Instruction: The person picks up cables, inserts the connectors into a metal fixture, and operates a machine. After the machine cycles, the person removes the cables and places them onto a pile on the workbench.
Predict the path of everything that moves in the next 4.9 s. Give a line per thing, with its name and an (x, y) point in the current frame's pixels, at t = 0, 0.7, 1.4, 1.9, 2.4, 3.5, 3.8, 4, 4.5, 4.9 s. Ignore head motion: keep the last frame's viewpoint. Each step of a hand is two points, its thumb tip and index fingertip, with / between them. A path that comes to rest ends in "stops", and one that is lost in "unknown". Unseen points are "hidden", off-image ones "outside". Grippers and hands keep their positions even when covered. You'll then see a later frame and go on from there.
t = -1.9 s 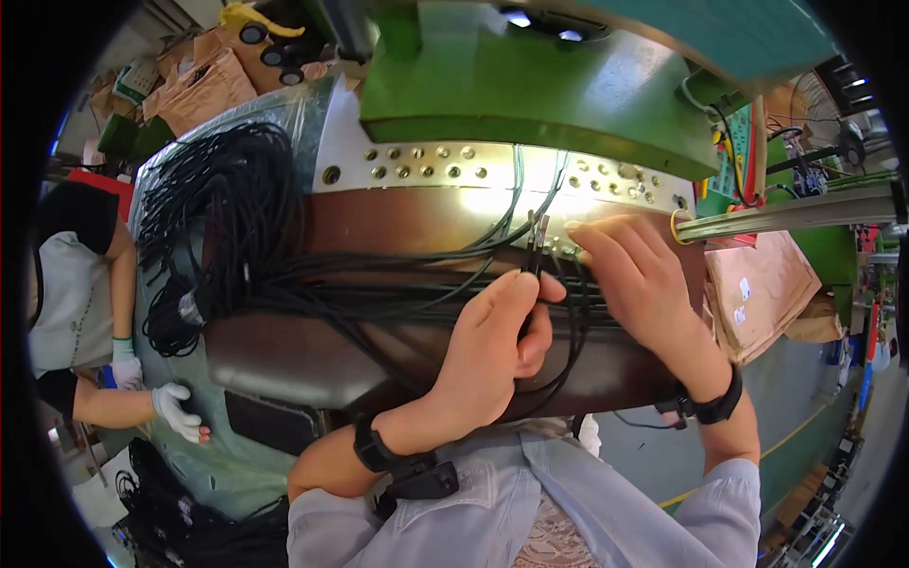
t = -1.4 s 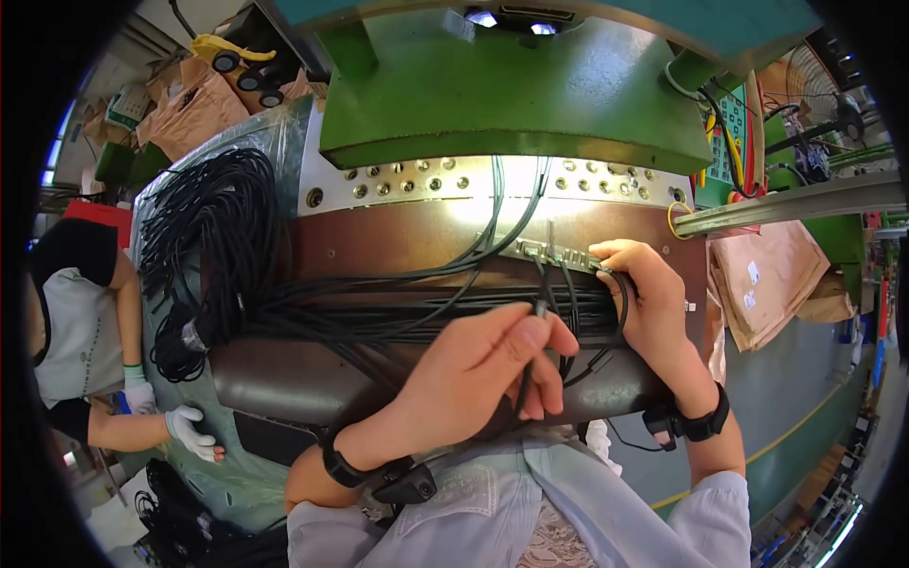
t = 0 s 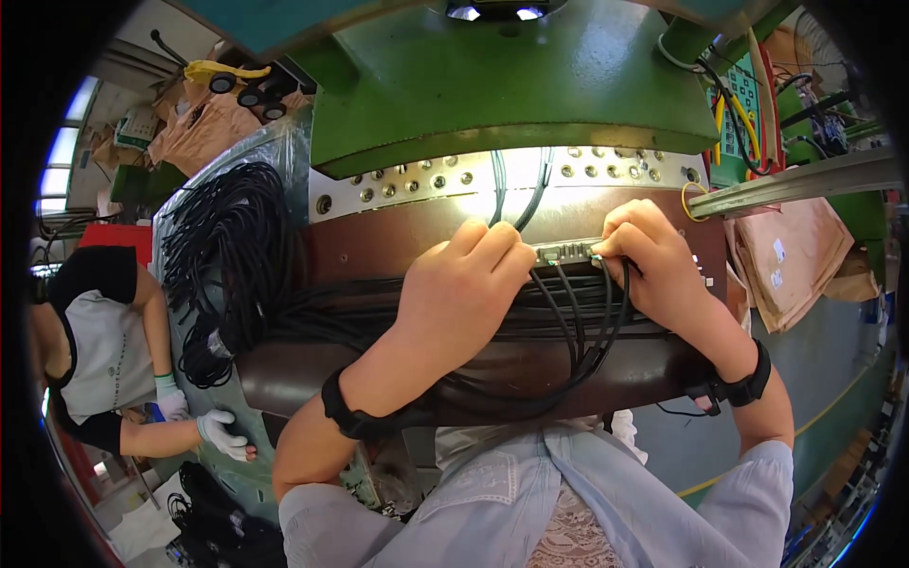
metal fixture bar: hidden hidden (502, 105) (549, 151) stops
set of four black cables: (514, 210) (518, 179) (478, 244) (195, 251) hidden hidden hidden hidden hidden hidden
set of four black cables: (588, 334) (582, 331) (582, 331) (591, 324) (492, 180) (505, 195) (501, 216) stops
left hand: (517, 274)/(520, 261) (521, 94)/(556, 110) (484, 254)/(488, 304) (176, 227)/(205, 243) (510, 116)/(537, 149) (469, 92)/(458, 80) (452, 100)/(437, 66) (436, 396)/(448, 327) (414, 392)/(413, 383) (428, 385)/(423, 372)
right hand: (614, 257)/(606, 244) (647, 170)/(628, 143) (536, 126)/(543, 135) (598, 215)/(585, 189) (551, 80)/(546, 63) (554, 96)/(558, 66) (564, 97)/(575, 67) (738, 263)/(741, 229) (660, 370)/(668, 360) (672, 350)/(681, 332)

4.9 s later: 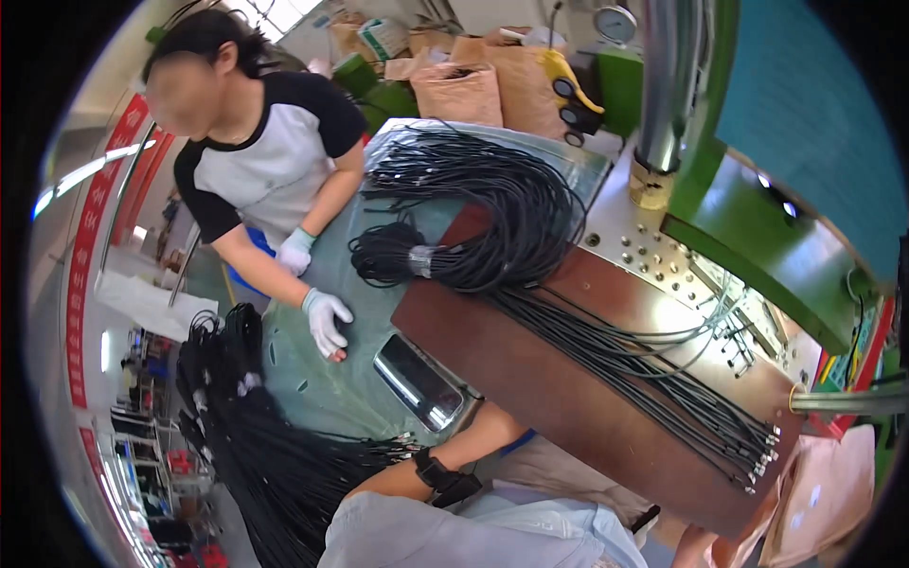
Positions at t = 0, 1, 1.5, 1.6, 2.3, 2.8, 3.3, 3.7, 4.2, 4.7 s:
metal fixture bar: (734, 308) (734, 308) (752, 371) (759, 384) (720, 381) (728, 385) (720, 384) stops
set of four black cables: hidden hidden hidden (709, 404) (680, 422) (655, 409) (669, 414) (669, 412) (683, 419) (674, 417)
left hand: (536, 415)/(538, 404) (562, 341)/(578, 319) (626, 377)/(637, 356) (696, 427)/(711, 398) (696, 408)/(699, 431) (671, 386)/(682, 413) (679, 394)/(690, 425) (682, 398)/(691, 430) (694, 403)/(697, 439) (682, 378)/(695, 399)
right hand: (702, 511)/(718, 501) (791, 419)/(796, 399) (754, 390)/(760, 372) (734, 457)/(744, 436) (719, 392)/(732, 371) (704, 402)/(707, 386) (714, 402)/(713, 389) (707, 399)/(708, 386) (722, 390)/(728, 377) (724, 394)/(729, 387)

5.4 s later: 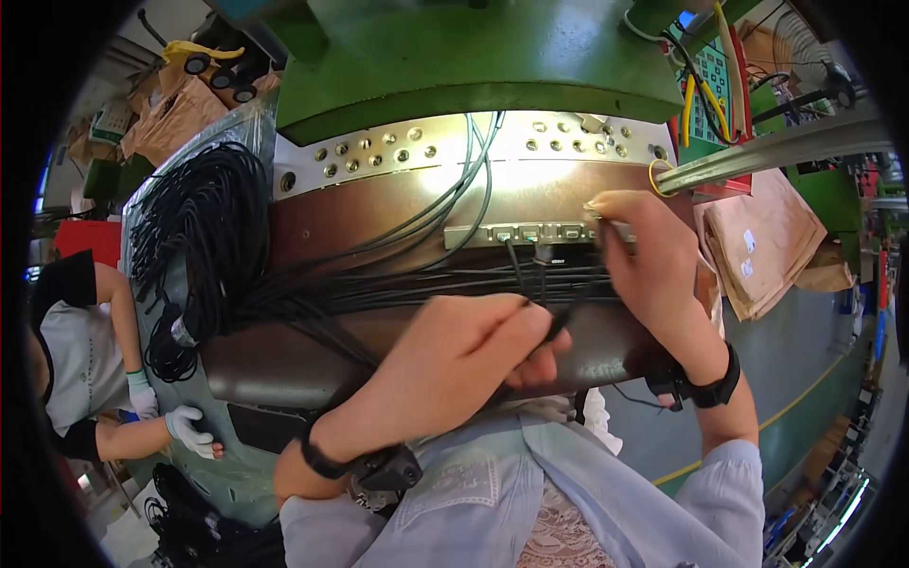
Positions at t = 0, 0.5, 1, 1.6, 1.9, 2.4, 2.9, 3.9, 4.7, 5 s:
metal fixture bar: hidden hidden hidden (470, 44) (470, 44) (492, 61) (509, 74) (480, 141) stops
metal fixture bar: (540, 234) (537, 234) (541, 234) (548, 240) (543, 236) (490, 197) (490, 197) (489, 226) hidden hidden
set of four black cables: (466, 187) (466, 187) (466, 187) (466, 187) (466, 187) (483, 131) (465, 160) hidden hidden hidden
set of four black cables: (551, 319) (545, 314) (562, 318) (563, 320) (569, 327) (546, 271) (546, 271) (533, 324) (437, 117) (466, 165)
left hand: (525, 290)/(555, 330) (563, 271)/(594, 324) (493, 251)/(500, 223) (496, 255)/(505, 225) (440, 119)/(444, 107) (491, 82)/(522, 106) (479, 88)/(516, 122) (457, 249)/(450, 221) (461, 29)/(495, 64) (438, 69)/(451, 41)
right hand: (596, 229)/(593, 220) (600, 239)/(595, 233) (614, 243)/(614, 235) (611, 249)/(615, 240) (615, 248)/(616, 239) (552, 99)/(544, 78) (534, 51)/(543, 63) (542, 218)/(529, 190) (579, 80)/(566, 59) (527, 76)/(501, 48)

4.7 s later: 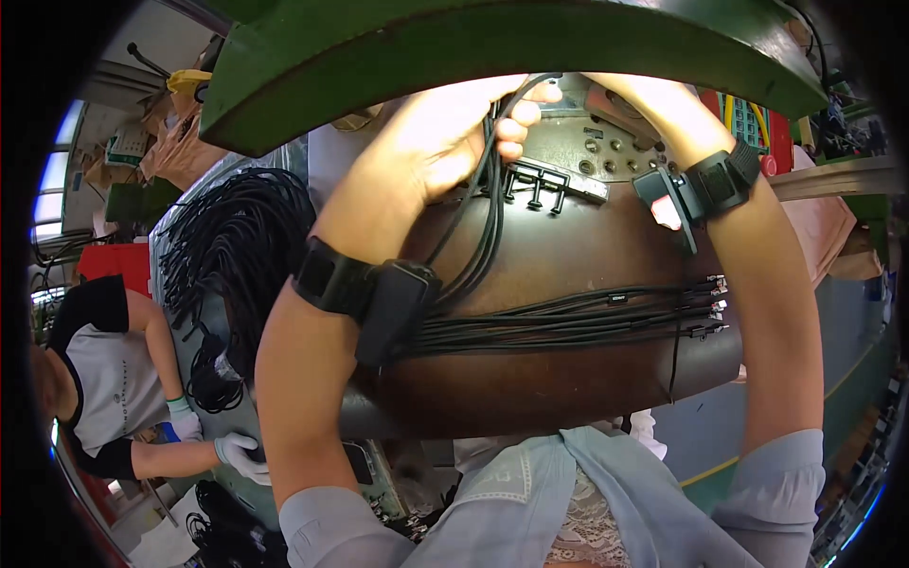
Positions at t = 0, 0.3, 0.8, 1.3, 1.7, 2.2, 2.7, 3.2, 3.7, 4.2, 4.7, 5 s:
metal fixture bar: (537, 173) (537, 173) (537, 173) (537, 173) (537, 173) (537, 173) hidden hidden hidden hidden (588, 231) (575, 299)
set of four black cables: (493, 156) (519, 198) (502, 214) stops
set of four black cables: hidden hidden hidden hidden hidden hidden hidden (410, 276) (426, 293) (680, 309) (569, 370) (557, 363)
left hand: (506, 55)/(544, 93) (478, 94)/(490, 63) (465, 104)/(478, 45) (430, 421)/(428, 412) (428, 381)/(424, 372) (509, 448)/(500, 429) (547, 278)/(516, 216) (468, 232)/(460, 228) (441, 270)/(435, 255) (705, 309)/(671, 310) (567, 342)/(599, 345) (556, 344)/(585, 351)
right hand: (621, 99)/(606, 77) (569, 97)/(541, 68) (570, 81)/(573, 43) (693, 366)/(698, 348) (675, 339)/(679, 326) (679, 396)/(675, 378) (608, 143)/(600, 120) (587, 130)/(596, 99) (742, 213)/(749, 198) (680, 359)/(677, 341) (600, 234)/(593, 209) (589, 288)/(587, 274)

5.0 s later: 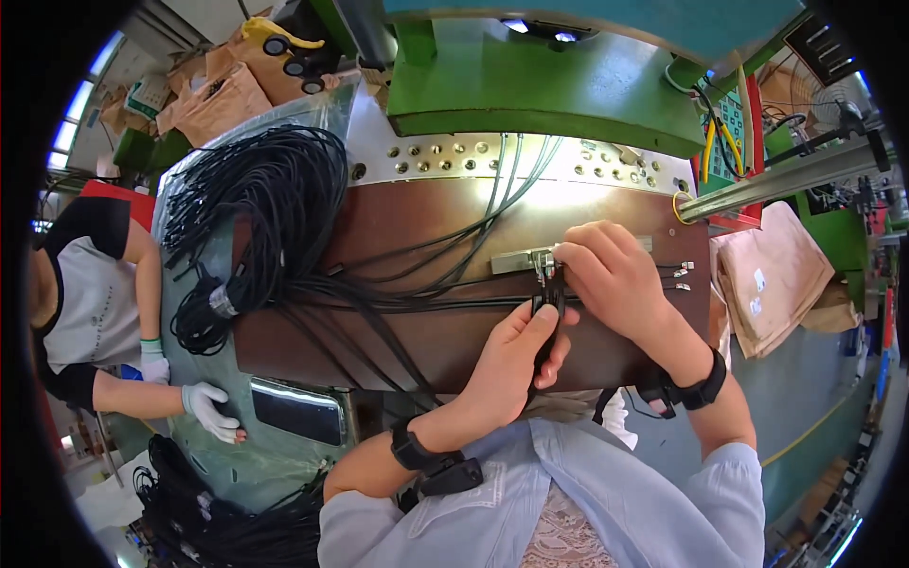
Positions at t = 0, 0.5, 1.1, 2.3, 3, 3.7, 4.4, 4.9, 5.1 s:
metal fixture bar: (568, 256) (566, 255) (572, 253) (590, 254) (578, 259) (578, 259) (578, 259) (562, 256) (525, 92)
metal fixture bar: hidden hidden hidden hidden (546, 124) (529, 82) (531, 159) (545, 183) (545, 183)
set of four black cables: (500, 206) (500, 206) (500, 206) (500, 206) (500, 206) (536, 168) (298, 341) hidden hidden
set of four black cables: (547, 315) (524, 320) (536, 322) (595, 326) (579, 341) (579, 341) (579, 341) (574, 343) (535, 202)
black plastic sprue: hidden hidden hidden hidden hidden hidden (552, 168) (562, 201) (562, 201)
left hand: (546, 306)/(570, 319) (518, 305)/(551, 321) (531, 299)/(559, 318) (573, 335)/(573, 328) (484, 171)/(477, 157) (559, 119)/(576, 145) (214, 249)/(244, 292) (519, 311)/(526, 317) (560, 162)/(586, 199)
right hand: (578, 264)/(578, 248) (564, 268)/(560, 254) (591, 264)/(585, 255) (633, 260)/(634, 250) (602, 199)/(599, 198) (620, 121)/(617, 105) (576, 178)/(567, 176) (593, 259)/(582, 238) (574, 121)/(560, 97)

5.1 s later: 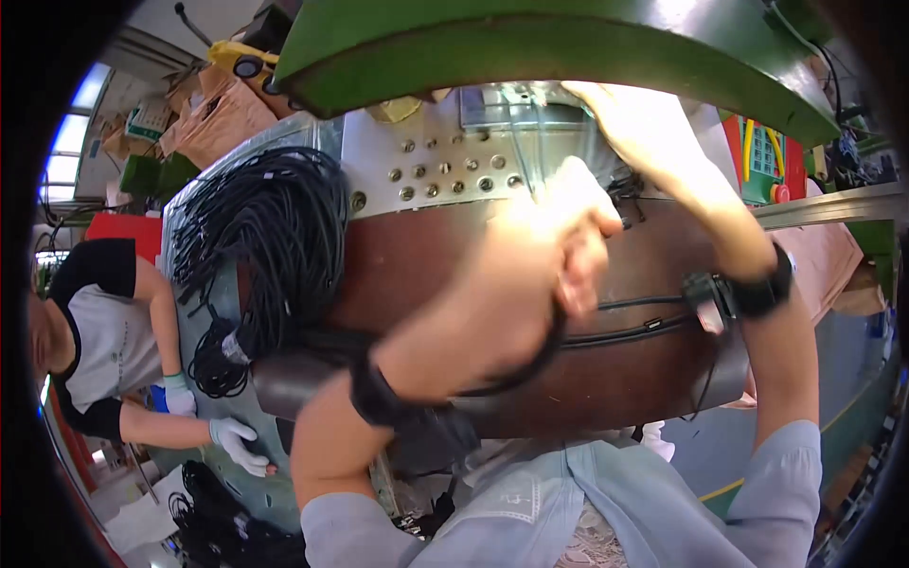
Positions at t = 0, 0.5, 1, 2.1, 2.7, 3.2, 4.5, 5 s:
set of four black cables: (557, 241) (546, 226) (550, 230) (517, 244) stops
left hand: (585, 189)/(619, 232) (528, 107)/(530, 122) (512, 98)/(508, 83) (418, 411)/(420, 404) (676, 377)/(669, 356) (197, 546)/(195, 562) unknown
right hand: (596, 124)/(577, 95) (601, 90)/(598, 70) (599, 100)/(605, 73) (679, 371)/(686, 354) (670, 212)/(658, 194) (778, 275)/(794, 266) (635, 247)/(609, 212) unknown

